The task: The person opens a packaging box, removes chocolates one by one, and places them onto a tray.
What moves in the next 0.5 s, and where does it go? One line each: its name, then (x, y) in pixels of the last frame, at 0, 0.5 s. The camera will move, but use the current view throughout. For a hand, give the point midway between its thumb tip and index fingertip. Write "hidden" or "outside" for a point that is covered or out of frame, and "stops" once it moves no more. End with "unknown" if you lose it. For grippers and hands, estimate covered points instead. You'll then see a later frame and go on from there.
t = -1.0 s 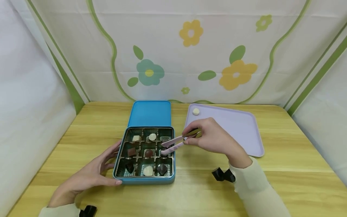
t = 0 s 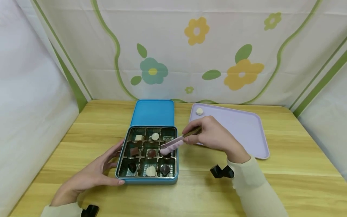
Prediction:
pink paw-shaped tongs: (181, 140) (183, 133)
right hand: (183, 140) (189, 130)

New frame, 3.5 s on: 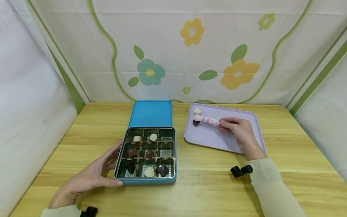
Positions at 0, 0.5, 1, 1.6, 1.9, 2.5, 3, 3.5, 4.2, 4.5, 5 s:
pink paw-shaped tongs: (214, 121) (215, 120) (209, 121) (196, 134) (193, 141) (188, 154) (180, 159) (176, 160) (174, 162) (177, 158) (179, 156)
right hand: (221, 121) (222, 119) (215, 120) (203, 133) (199, 139) (192, 154) (182, 159) (178, 161) (177, 163) (180, 159) (184, 156)

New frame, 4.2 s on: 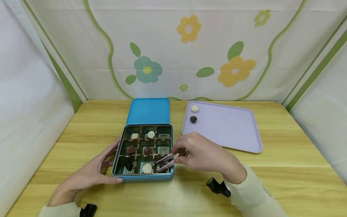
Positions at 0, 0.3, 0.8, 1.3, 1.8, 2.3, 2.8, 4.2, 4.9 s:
pink paw-shaped tongs: (171, 159) (175, 155) (177, 152) (178, 152) (180, 151) (181, 152) (181, 151) (174, 159) (174, 152)
right hand: (174, 160) (177, 155) (181, 152) (182, 151) (185, 149) (185, 150) (185, 151) (174, 161) (178, 152)

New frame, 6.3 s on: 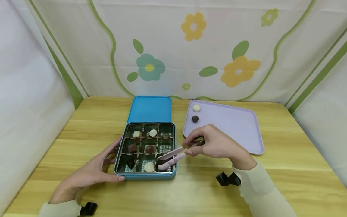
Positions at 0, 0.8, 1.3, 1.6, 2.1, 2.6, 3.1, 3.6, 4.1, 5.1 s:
pink paw-shaped tongs: (181, 153) (185, 154) (189, 150) (197, 145) (215, 133) (217, 133) (216, 133) (215, 132) (214, 133) (207, 130)
square dark chocolate: (161, 163) (160, 162) (163, 156) (171, 147) (192, 131) stops
right hand: (186, 152) (189, 153) (195, 150) (204, 144) (222, 132) (223, 133) (221, 134) (218, 134) (218, 134) (211, 132)

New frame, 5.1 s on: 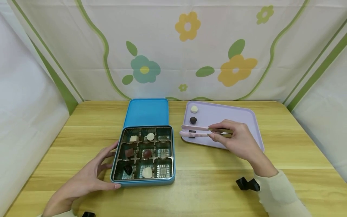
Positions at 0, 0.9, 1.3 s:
pink paw-shaped tongs: (206, 132) (172, 129) (169, 128)
right hand: (210, 133) (175, 129) (171, 128)

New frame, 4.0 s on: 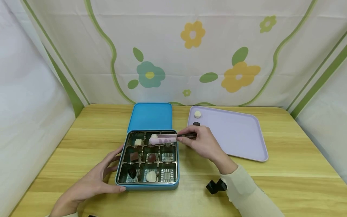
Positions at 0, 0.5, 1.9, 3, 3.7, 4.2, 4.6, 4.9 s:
pink paw-shaped tongs: (174, 138) (178, 135) (229, 121) (237, 123) (240, 123) (241, 123) (243, 121) (234, 117)
round white chocolate: (154, 137) (158, 134) (211, 114) (219, 116) (222, 117) stops
right hand: (178, 139) (182, 136) (234, 122) (242, 122) (246, 123) (247, 123) (249, 121) (239, 118)

